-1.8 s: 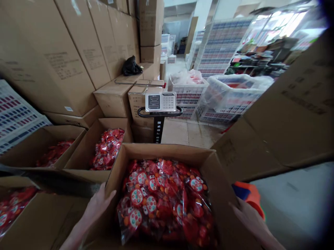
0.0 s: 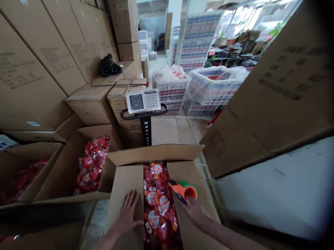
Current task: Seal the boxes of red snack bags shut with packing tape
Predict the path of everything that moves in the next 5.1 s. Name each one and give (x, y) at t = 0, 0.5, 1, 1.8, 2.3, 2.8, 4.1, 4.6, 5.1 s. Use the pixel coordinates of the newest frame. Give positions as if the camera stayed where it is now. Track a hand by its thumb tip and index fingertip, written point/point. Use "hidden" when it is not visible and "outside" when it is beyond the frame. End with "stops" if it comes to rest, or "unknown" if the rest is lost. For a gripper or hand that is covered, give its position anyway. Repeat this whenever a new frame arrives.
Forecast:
cardboard box of red snack bags: (159, 201) (159, 197) (158, 193) (166, 200) (169, 204) (163, 204) (167, 200) (164, 200) (164, 200)
blue and orange tape dispenser: (183, 191) (184, 194) (173, 175) (173, 181) (174, 187) (169, 186) (176, 183) (120, 200) (125, 202)
left hand: (145, 224)/(139, 195) (139, 231)/(140, 203) (140, 215)/(139, 196) (124, 204)/(109, 202) (123, 197)/(114, 203) (126, 188)/(117, 182) (116, 200)/(113, 197) (117, 203)/(114, 198) unknown
right hand: (190, 209)/(177, 200) (194, 211)/(179, 203) (179, 184)/(171, 177) (170, 199)/(170, 193) (172, 199)/(168, 196) (168, 198)/(167, 193) (176, 198)/(170, 198) (122, 202)/(120, 188) (129, 207)/(123, 192)

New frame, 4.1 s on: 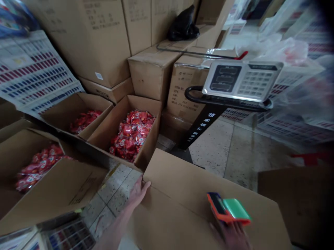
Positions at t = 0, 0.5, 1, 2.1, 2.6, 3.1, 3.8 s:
cardboard box of red snack bags: (201, 215) (193, 209) stops
blue and orange tape dispenser: (228, 210) (159, 191) (162, 194) (152, 191) (150, 190) (149, 192) outside
right hand: (220, 227)/(210, 219) (163, 197)/(159, 175) (168, 207)/(160, 181) (150, 195)/(149, 185) (149, 195)/(147, 181) (148, 195)/(147, 181) outside/(238, 237)

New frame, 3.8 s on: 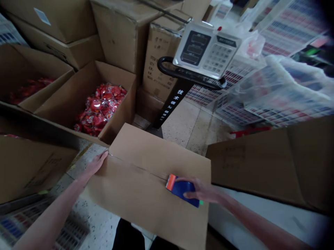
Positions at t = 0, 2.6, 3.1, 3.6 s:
blue and orange tape dispenser: (184, 190) (228, 202) (272, 230) (269, 228)
left hand: (106, 153)/(108, 153) (214, 195)/(224, 185) (260, 194)/(252, 206) (258, 189)/(252, 189)
right hand: (189, 198)/(178, 184) (234, 204)/(229, 198) (279, 249)/(276, 225) outside/(267, 218)

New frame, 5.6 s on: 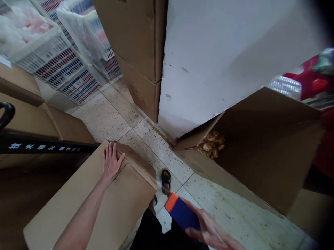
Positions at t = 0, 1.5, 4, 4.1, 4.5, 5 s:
cardboard box of red snack bags: (94, 205) (111, 182) (100, 222) stops
blue and orange tape dispenser: hidden (165, 164) outside outside outside outside
left hand: (123, 153)/(114, 143) (114, 137)/(112, 140) unknown

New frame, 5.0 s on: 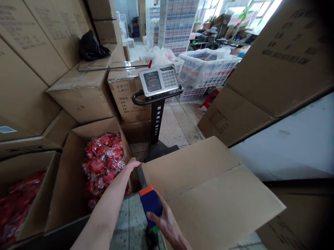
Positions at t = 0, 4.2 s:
blue and orange tape dispenser: (151, 207) (173, 190)
right hand: (149, 215)/(152, 192) (173, 205)/(173, 179)

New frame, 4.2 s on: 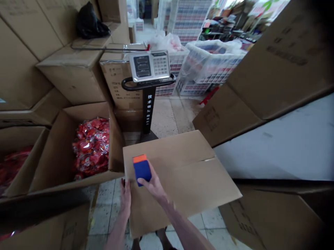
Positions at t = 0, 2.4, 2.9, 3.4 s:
blue and orange tape dispenser: (142, 170) (171, 147) (180, 181) (190, 218)
right hand: (138, 181)/(145, 162) (170, 148)/(171, 140) unknown

